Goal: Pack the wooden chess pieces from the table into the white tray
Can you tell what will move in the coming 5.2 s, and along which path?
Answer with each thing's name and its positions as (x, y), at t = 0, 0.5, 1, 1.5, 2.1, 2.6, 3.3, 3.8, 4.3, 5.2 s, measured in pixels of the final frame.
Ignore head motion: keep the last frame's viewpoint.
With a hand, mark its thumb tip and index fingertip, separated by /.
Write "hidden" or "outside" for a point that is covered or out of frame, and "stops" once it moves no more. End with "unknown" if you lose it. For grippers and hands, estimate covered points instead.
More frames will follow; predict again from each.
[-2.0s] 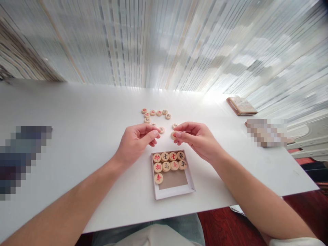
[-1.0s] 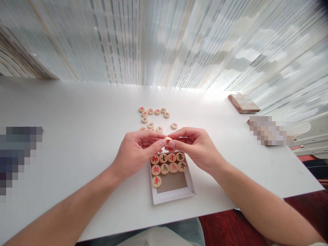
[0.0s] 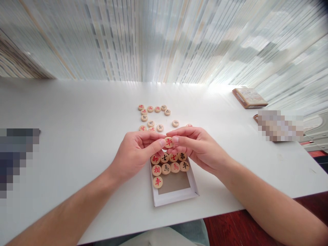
left hand: (173, 144)/(171, 141) (171, 145)/(170, 134) (175, 147)/(170, 136) (174, 152)/(175, 140) (175, 155)/(174, 139) (172, 154)/(177, 143) (170, 153)/(175, 140) (171, 150)/(174, 140) (171, 147)/(172, 136) (171, 142)/(171, 135)
right hand: (170, 141)/(167, 135) (170, 144)/(165, 131) (167, 154)/(166, 135) (167, 151)/(172, 144) (171, 151)/(169, 137) (167, 157)/(171, 144) (169, 145)/(167, 140) (170, 153)/(168, 141) (169, 152)/(163, 136) (170, 147)/(167, 135)

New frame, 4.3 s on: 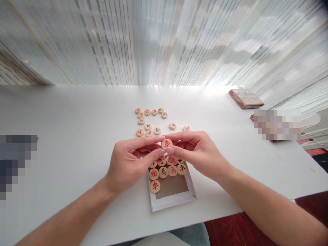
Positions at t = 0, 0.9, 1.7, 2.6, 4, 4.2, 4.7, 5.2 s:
left hand: (167, 151)/(167, 140) (167, 146)/(166, 139) (171, 156)/(164, 138) (166, 148)/(166, 138) (165, 144)/(175, 141) (167, 145)/(175, 139) (169, 146)/(172, 140) (167, 144)/(167, 139)
right hand: (163, 156)/(159, 140) (166, 151)/(162, 139) (167, 153)/(163, 135) (165, 154)/(162, 138) (165, 152)/(161, 145) (164, 153)/(164, 143) (168, 148)/(166, 141) (163, 161)/(165, 142)

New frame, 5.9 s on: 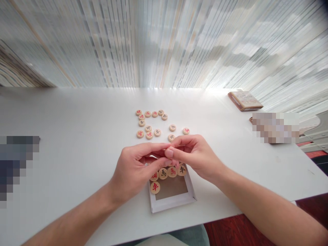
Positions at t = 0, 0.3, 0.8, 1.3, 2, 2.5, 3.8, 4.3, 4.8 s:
wooden chess piece with red chariot character: (170, 152) (171, 153) (169, 152) (168, 149) (166, 150) (165, 152) (156, 189) stops
left hand: (172, 159)/(177, 147) (168, 160)/(176, 150) (167, 158)/(173, 148) (166, 156)/(172, 144) (171, 152)/(179, 145) (166, 148)/(179, 150) (151, 136)/(160, 141) (150, 135)/(160, 140) (134, 123)/(143, 127)
right hand: (162, 157)/(169, 158) (162, 164)/(168, 158) (165, 158)/(166, 156) (164, 156)/(162, 149) (166, 156)/(162, 147) (168, 156)/(162, 149) (156, 194)/(165, 195) (156, 196)/(164, 195) (189, 119)/(188, 128)

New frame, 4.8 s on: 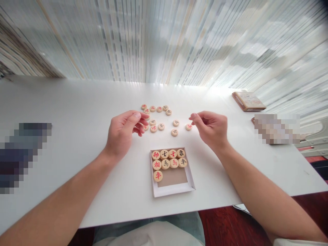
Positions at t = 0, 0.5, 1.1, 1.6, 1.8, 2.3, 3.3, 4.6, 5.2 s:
left hand: (141, 115)/(149, 119) (143, 117)/(147, 121) (145, 118)/(149, 122) (144, 119)/(149, 124) (144, 119)/(149, 124) (139, 115)/(144, 119) (143, 121)/(145, 120) (146, 124)/(147, 123) (148, 125)/(149, 126)
right hand: (192, 114)/(191, 123) (195, 112)/(192, 116) (193, 113)/(190, 118) (192, 114)/(190, 119) (192, 114)/(189, 120) (191, 115)/(189, 120) (190, 116)/(188, 122) (185, 120)/(184, 125) (182, 123)/(181, 127)

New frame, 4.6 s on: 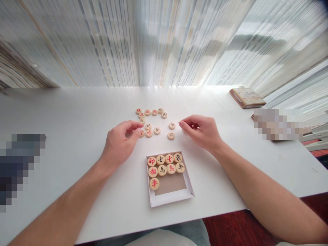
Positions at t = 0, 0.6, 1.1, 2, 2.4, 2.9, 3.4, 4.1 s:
wooden chess piece with black cannon character: (160, 111) (160, 111) (160, 111) (160, 111) (161, 112) (171, 107) (160, 138) (160, 140)
left hand: (141, 129)/(142, 128) (142, 130)/(144, 131) (134, 125)/(138, 126) (132, 124)/(136, 126) (133, 125)/(137, 127) (136, 125)/(140, 126) (164, 142)/(164, 138) (162, 141)/(165, 139)
right hand: (181, 123)/(180, 128) (178, 126)/(177, 130) (180, 121)/(179, 127) (165, 108)/(159, 104) (160, 114)/(161, 112) (165, 109)/(167, 106) (160, 143)/(160, 134) (160, 145)/(159, 136)

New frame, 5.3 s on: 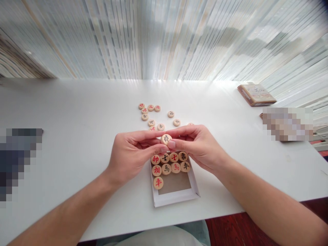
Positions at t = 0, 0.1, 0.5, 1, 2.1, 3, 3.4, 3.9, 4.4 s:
wooden chess piece with black cannon character: (166, 139) (167, 141) (168, 144) (168, 139) (170, 145) (172, 143) (170, 141) (168, 139) (166, 136)
left hand: (174, 149)/(168, 133) (172, 148)/(168, 135) (171, 149)/(173, 142) (169, 146)/(168, 134) (170, 151)/(176, 142) (170, 150)/(173, 142) (169, 149)/(175, 137) (168, 146)/(174, 134) (166, 141)/(167, 134)
right hand: (166, 147)/(163, 133) (165, 150)/(162, 134) (165, 149)/(166, 143) (170, 139)/(165, 133) (166, 148)/(168, 145) (165, 154)/(164, 144) (167, 152)/(157, 137) (168, 143)/(158, 134) (167, 145)/(164, 133)

